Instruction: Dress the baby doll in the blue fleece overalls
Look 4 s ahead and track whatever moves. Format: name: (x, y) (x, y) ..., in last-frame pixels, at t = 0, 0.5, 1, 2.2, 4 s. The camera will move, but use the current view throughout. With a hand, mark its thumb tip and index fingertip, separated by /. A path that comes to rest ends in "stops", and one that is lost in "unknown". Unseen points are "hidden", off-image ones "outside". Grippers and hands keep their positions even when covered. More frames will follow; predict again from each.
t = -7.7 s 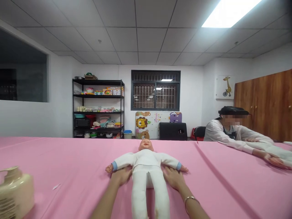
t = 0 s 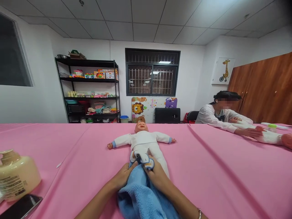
blue fleece overalls: (142, 192) (143, 190) (146, 174) (142, 179) (145, 177)
left hand: (139, 162)/(140, 172) (133, 156)/(133, 161) (136, 159)/(140, 150) (135, 154)/(136, 159) unknown
right hand: (144, 165)/(141, 159) (138, 165)/(134, 161) (146, 163)/(146, 157) (149, 166)/(143, 156) (146, 168)/(145, 158)

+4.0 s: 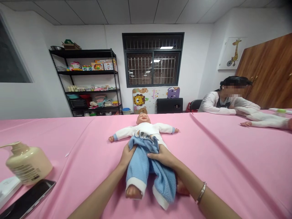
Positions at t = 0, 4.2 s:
blue fleece overalls: (147, 163) (149, 153)

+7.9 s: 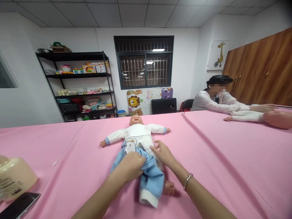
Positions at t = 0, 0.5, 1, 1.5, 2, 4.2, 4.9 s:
baby doll in white top with blue cuffs: (138, 134) (137, 135) (137, 135) (138, 134) (139, 133) (140, 133) (136, 140)
blue fleece overalls: (145, 167) (141, 175) (142, 183) (144, 177) (138, 160) (141, 153) (138, 165)
left hand: (142, 169)/(142, 168) (143, 174)/(146, 173) (149, 167)/(158, 167) (145, 161)/(147, 164) (142, 140)/(144, 139) (138, 139)/(137, 130) (130, 148)/(133, 147)
right hand: (150, 146)/(153, 143) (163, 134)/(157, 137) (151, 145)/(150, 135) (149, 144)/(148, 136) (146, 148)/(143, 146) (155, 144)/(157, 146) (148, 153)/(149, 156)

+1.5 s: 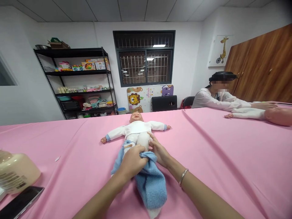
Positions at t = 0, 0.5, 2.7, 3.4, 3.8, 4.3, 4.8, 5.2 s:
baby doll in white top with blue cuffs: (138, 130) (139, 130) (140, 129) (136, 136) (134, 135) (136, 136) (137, 134) (138, 137)
blue fleece overalls: (144, 172) (138, 155) (140, 149) (138, 160) (139, 160) stops
left hand: (145, 156)/(146, 159) (142, 136)/(144, 135) (138, 135)/(137, 126) (130, 144)/(133, 143) (124, 137)/(127, 137) (130, 145)/(127, 150) (127, 139)/(132, 141) (122, 139)/(123, 144)
right hand: (149, 139)/(148, 132) (146, 144)/(143, 142) (155, 139)/(157, 142) (148, 148)/(149, 151) (150, 142)/(151, 141) (150, 142)/(151, 142) (153, 141)/(151, 138) (155, 139)/(152, 139)

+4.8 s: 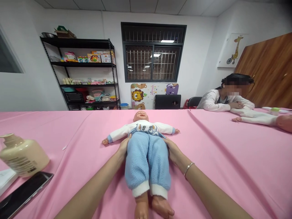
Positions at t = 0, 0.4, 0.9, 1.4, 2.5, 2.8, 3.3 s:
baby doll in white top with blue cuffs: (144, 130) (145, 133) (146, 136) stops
blue fleece overalls: (147, 153) (147, 155) (151, 159) stops
left hand: (134, 133)/(139, 136) (130, 134)/(130, 138) (138, 138)/(141, 135) (140, 135)/(141, 133) (128, 136)/(131, 134) (136, 137)/(136, 132) (129, 132)/(132, 134)
right hand: (160, 138)/(158, 135) (163, 136)/(159, 136) (162, 135)/(159, 134) (164, 134)/(163, 129) (163, 136)/(164, 134) (162, 136)/(161, 133) (169, 135)/(165, 133)

